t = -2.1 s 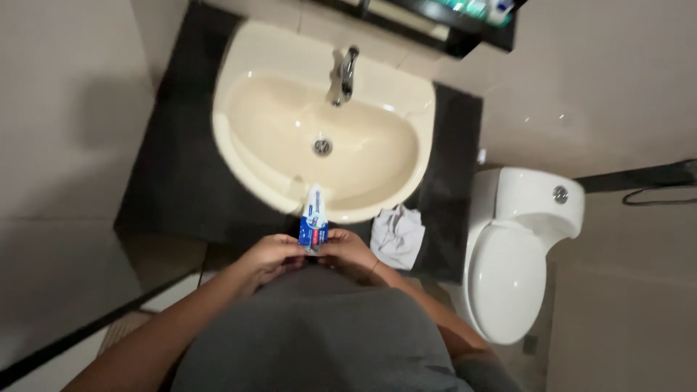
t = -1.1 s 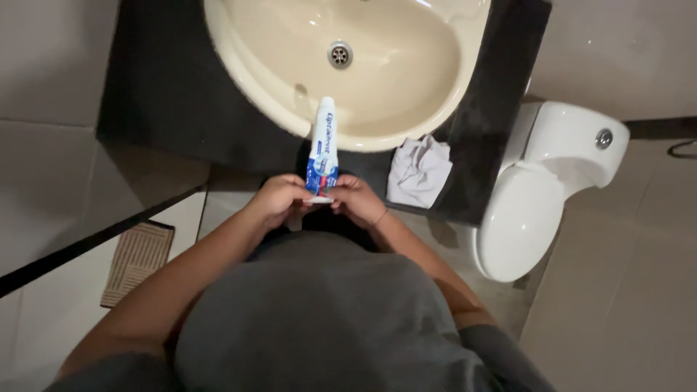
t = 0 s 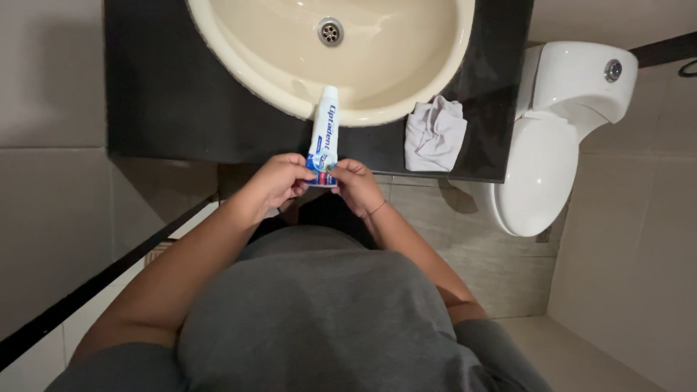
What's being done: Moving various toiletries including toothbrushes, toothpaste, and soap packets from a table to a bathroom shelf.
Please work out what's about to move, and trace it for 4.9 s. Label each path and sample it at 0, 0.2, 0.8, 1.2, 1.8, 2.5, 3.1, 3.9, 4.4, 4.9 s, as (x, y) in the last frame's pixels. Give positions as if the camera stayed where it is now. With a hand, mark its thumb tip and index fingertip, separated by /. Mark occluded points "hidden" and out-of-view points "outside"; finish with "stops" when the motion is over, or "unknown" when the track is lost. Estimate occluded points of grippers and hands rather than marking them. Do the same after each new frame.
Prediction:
blue and white toothpaste tube: (325, 138) (327, 141) (324, 140) (326, 147) (349, 142) outside outside outside stops
left hand: (313, 173)/(309, 170) (314, 173)/(314, 172) (316, 166)/(318, 165) (316, 165)/(316, 165) (316, 110)/(341, 85) outside outside outside (283, 66)/(263, 3) (134, 308)/(55, 290)
right hand: (333, 168)/(334, 170) (332, 174)/(330, 171) (335, 168)/(333, 171) (330, 171)/(327, 170) (346, 140)/(327, 125) (440, 72)/(416, 65) (443, 89)/(426, 83) (469, 67)/(456, 58) (439, 18)/outside (238, 219)/(194, 178)

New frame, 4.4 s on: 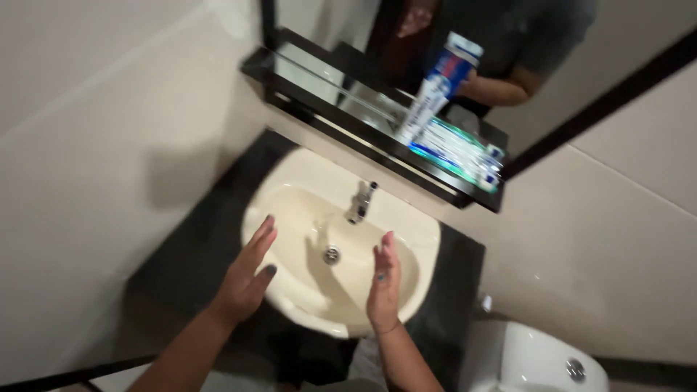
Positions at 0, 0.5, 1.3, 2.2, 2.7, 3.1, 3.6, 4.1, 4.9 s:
left hand: (272, 266)/(277, 233) outside/(13, 361) unknown
right hand: (383, 273)/(385, 245) (178, 363)/(173, 316) outside unknown

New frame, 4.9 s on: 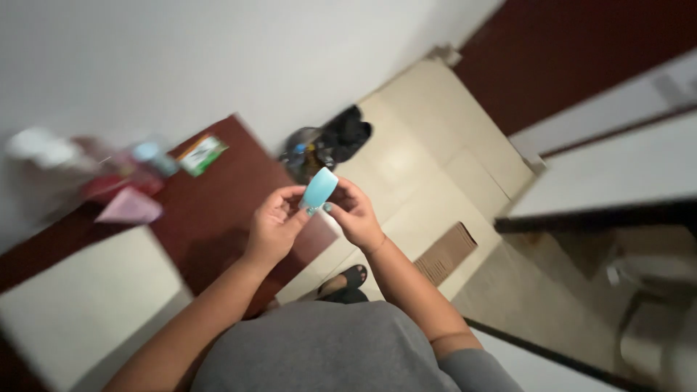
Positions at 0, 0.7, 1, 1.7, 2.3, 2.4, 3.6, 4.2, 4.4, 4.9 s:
small light blue bottle: (319, 189) (577, 210) (629, 221) outside outside outside outside outside outside outside
left hand: (308, 211)/(306, 192) (568, 211)/(577, 203) (619, 217)/(629, 214) outside outside outside outside outside outside outside
right hand: (326, 207)/(325, 177) (568, 227)/(587, 214) (617, 236)/(637, 230) (694, 266)/outside outside outside outside outside outside outside

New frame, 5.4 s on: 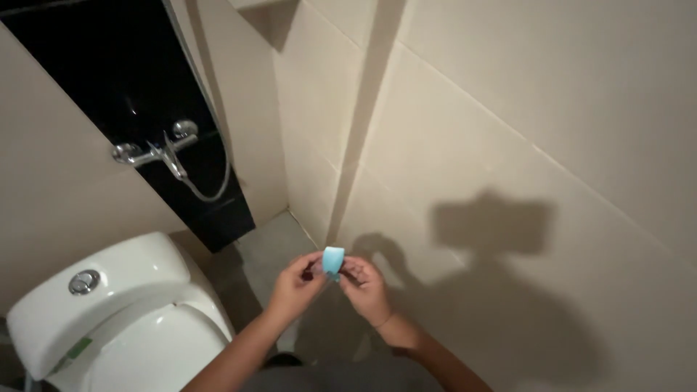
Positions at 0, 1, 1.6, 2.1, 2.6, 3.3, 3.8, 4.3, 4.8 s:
small light blue bottle: (332, 260) (179, 19) outside outside outside outside outside outside outside
left hand: (325, 274)/(326, 257) (192, 38)/(186, 17) outside outside outside outside outside outside (199, 78)/(200, 83)
right hand: (341, 279)/(343, 261) outside outside outside outside outside outside (284, 40)/(286, 21) (330, 105)/(330, 100)

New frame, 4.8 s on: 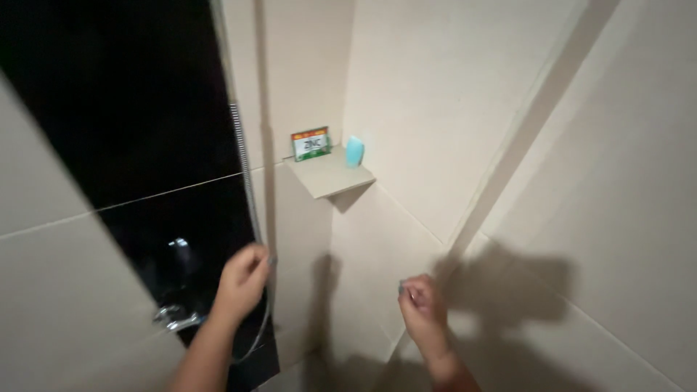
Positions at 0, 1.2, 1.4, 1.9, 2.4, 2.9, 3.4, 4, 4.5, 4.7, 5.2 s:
left hand: (268, 259)/(268, 265) outside outside unknown
right hand: (401, 291)/(402, 287) outside outside unknown

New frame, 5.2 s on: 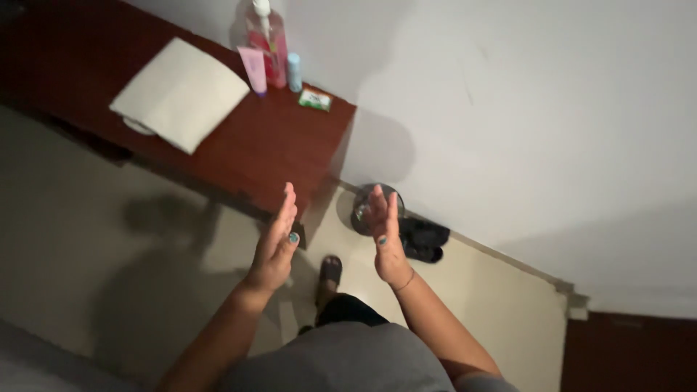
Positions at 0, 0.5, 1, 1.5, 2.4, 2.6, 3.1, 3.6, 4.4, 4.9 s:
green and white Zinc sachet pair: (315, 99) (315, 99) (318, 105) (308, 135) (350, 215) (367, 301) outside outside outside outside
left hand: (291, 233)/(287, 190) (262, 110)/(258, 82) (264, 90)/(272, 71) (284, 129)/(290, 116) (352, 204)/(359, 204) (363, 281)/(387, 281) outside outside outside outside
right hand: (383, 238)/(392, 191) (329, 107)/(345, 80) (304, 124)/(314, 106) (315, 138)/(323, 134) (345, 236)/(357, 231) (364, 319)/(375, 316) outside outside outside outside

